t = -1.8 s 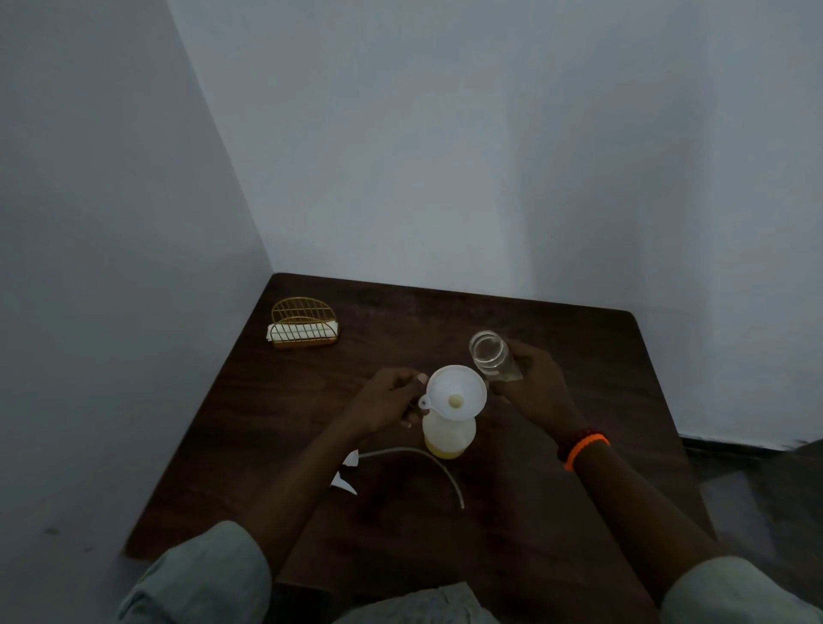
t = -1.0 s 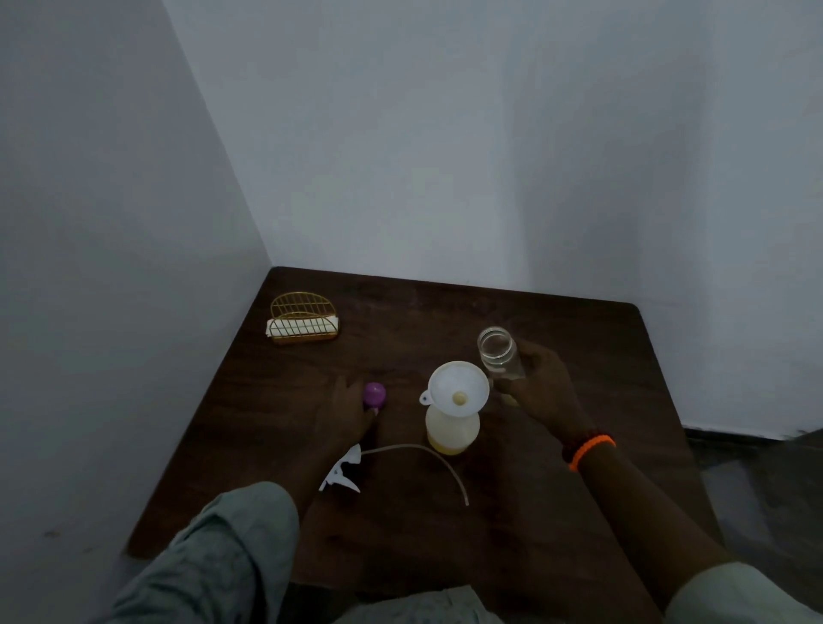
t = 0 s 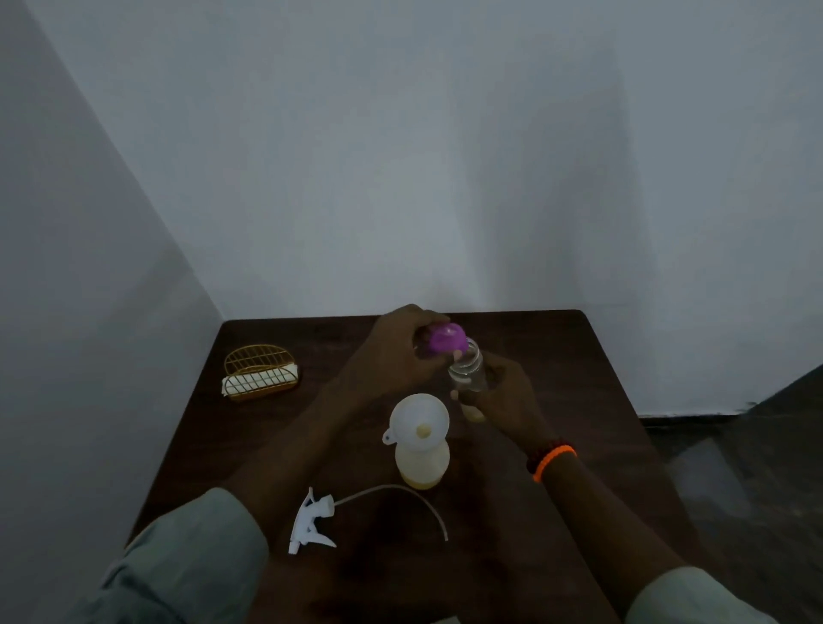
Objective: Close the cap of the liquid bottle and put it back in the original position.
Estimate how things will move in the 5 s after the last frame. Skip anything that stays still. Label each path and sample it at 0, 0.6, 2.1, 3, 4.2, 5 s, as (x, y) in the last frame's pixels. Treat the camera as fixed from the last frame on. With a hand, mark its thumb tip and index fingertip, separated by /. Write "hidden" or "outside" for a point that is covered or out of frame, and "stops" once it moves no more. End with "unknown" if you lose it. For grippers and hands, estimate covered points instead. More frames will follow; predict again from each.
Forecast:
clear slim bottle: (469, 381) (469, 388) (464, 378) (461, 376) (332, 291) (333, 306)
purple bottle cap: (446, 338) (457, 346) (454, 333) (448, 329) (325, 254) (327, 267)
left hand: (452, 356)/(444, 320) (462, 363)/(462, 326) (475, 347)/(465, 307) (456, 345)/(440, 298) (329, 266)/(317, 247) (334, 278)/(317, 258)
right hand: (455, 394)/(456, 367) (452, 388)/(456, 372) (445, 379)/(451, 351) (439, 376)/(445, 344) (324, 295)/(333, 274) (331, 308)/(348, 287)

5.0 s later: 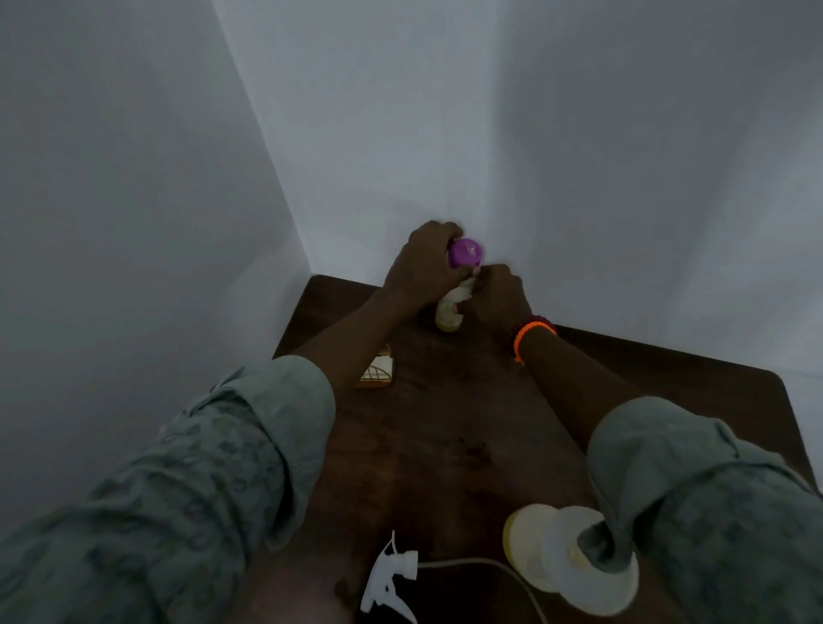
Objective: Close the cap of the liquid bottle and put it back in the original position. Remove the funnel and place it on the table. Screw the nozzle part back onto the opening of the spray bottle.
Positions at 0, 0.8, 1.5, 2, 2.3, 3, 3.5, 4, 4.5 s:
white funnel: (588, 562) (588, 562) (605, 561) (611, 554) (610, 514) (517, 357) (507, 343) stops
white spray nozzle with tube: (388, 575) (388, 575) (388, 575) (388, 575) (388, 575) (388, 575) (388, 575) (388, 575) (393, 559)
left hand: (475, 275)/(455, 238) (524, 514)/(530, 524) (558, 537)/(572, 538) (558, 526)/(579, 535) (560, 494)/(573, 487) (491, 358)/(492, 346) (481, 339)/(483, 334) (445, 399)/(438, 391) (415, 567)/(391, 549)
right hand: (455, 306)/(478, 280) (634, 524)/(627, 526) (654, 555)/(634, 563) (663, 548)/(637, 551) (661, 508)/(635, 502) (543, 357)/(537, 345) (529, 342)/(526, 334) (568, 386)/(570, 382) (576, 597)/(578, 610)

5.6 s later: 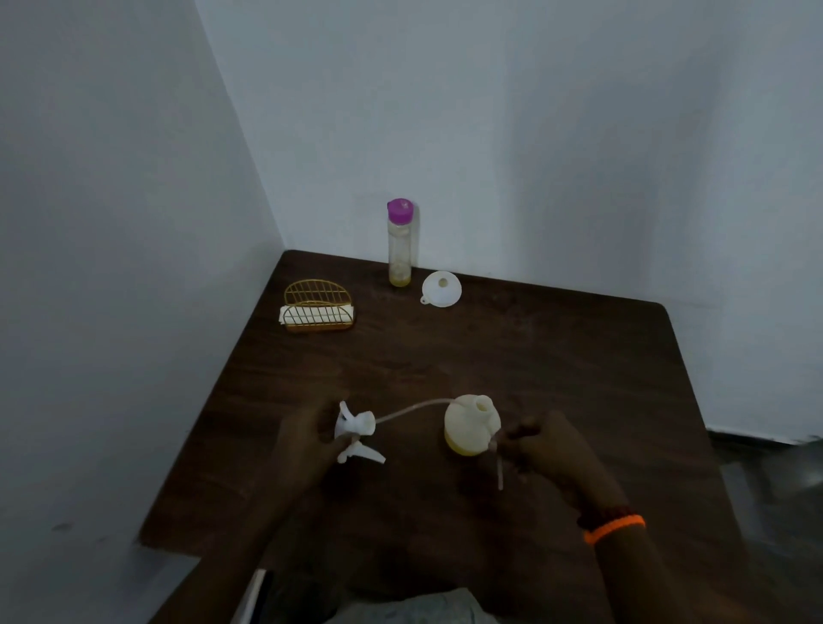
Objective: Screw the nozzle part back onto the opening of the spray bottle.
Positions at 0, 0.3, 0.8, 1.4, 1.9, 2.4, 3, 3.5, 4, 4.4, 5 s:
white spray nozzle with tube: (355, 428) (352, 387) (343, 391) (404, 410) (474, 386) (479, 392) (482, 397) stops
left hand: (354, 436)/(344, 406) (342, 402)/(338, 380) (349, 407)/(347, 377) (415, 423)/(416, 402) (481, 399)/(482, 382) (489, 406)/(487, 388) (492, 414)/(487, 393) (493, 411)/(492, 386) (486, 411)/(496, 391) (486, 412)/(496, 386) (497, 408)/(490, 388)
right hand: (499, 443)/(496, 446) (495, 391)/(498, 391) (488, 385)/(489, 382) (473, 427)/(484, 403) (470, 426)/(484, 420) (469, 424)/(485, 403) (465, 425)/(479, 411) (469, 424)/(482, 405) stops

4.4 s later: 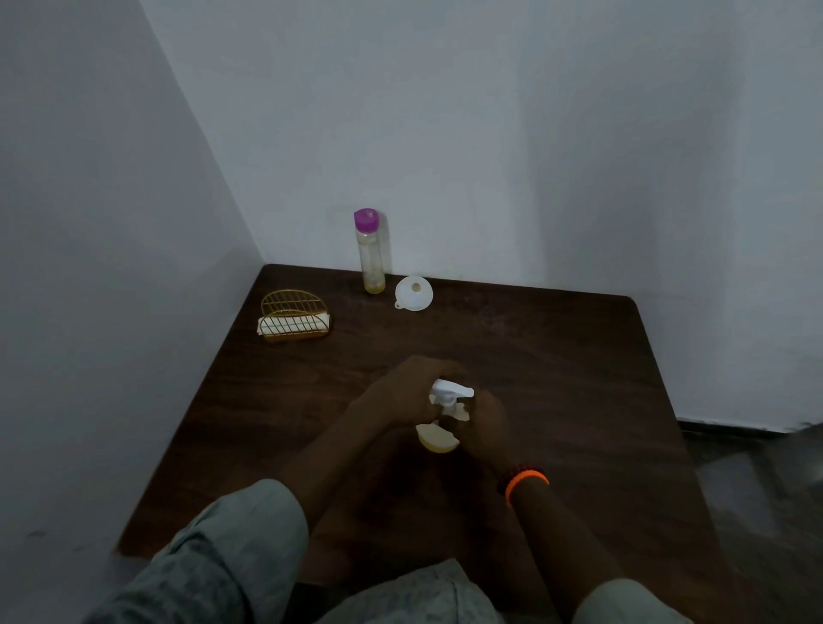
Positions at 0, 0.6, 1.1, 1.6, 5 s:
left hand: (448, 405)/(457, 380) (456, 401)/(451, 382) (453, 396)/(435, 374) (445, 399)/(450, 381) unknown

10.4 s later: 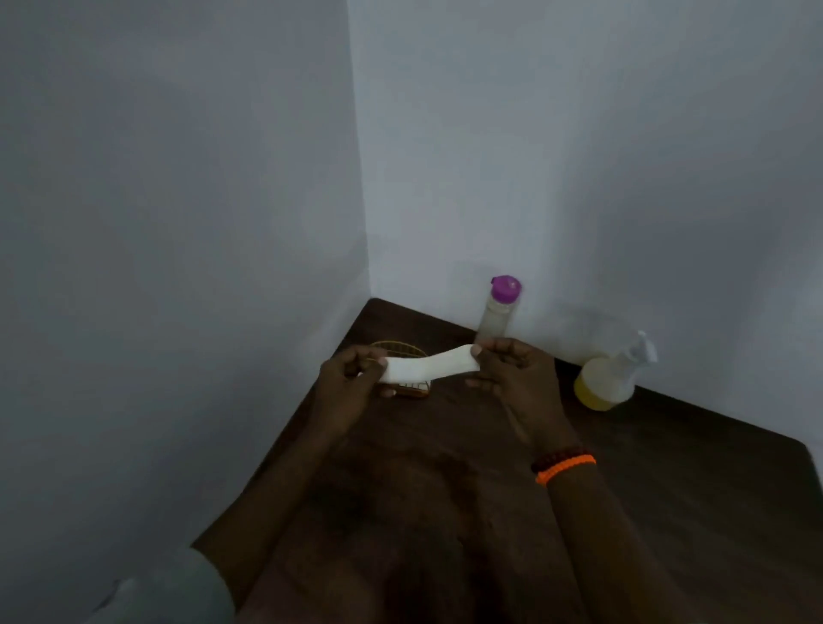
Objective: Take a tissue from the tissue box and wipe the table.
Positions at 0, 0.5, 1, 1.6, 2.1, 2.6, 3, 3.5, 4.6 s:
white tissue: (430, 367) (489, 451) (494, 460) (498, 514) (503, 472) (484, 478) (432, 479) (564, 539) (559, 592)
left hand: (381, 363)/(385, 356) (479, 437)/(481, 419) (479, 436)/(484, 431) (511, 470)/(510, 455) (467, 469)/(472, 467) (430, 475)/(440, 447) (381, 467)/(364, 443) (401, 510)/(424, 478) (395, 547)/(396, 508)
right hand: (475, 353)/(475, 349) (494, 450)/(496, 419) (518, 464)/(518, 436) (512, 478)/(507, 456) (548, 479)/(541, 471) (514, 497)/(516, 468) (401, 501)/(422, 461) (526, 552)/(563, 516) (514, 618)/(553, 566)

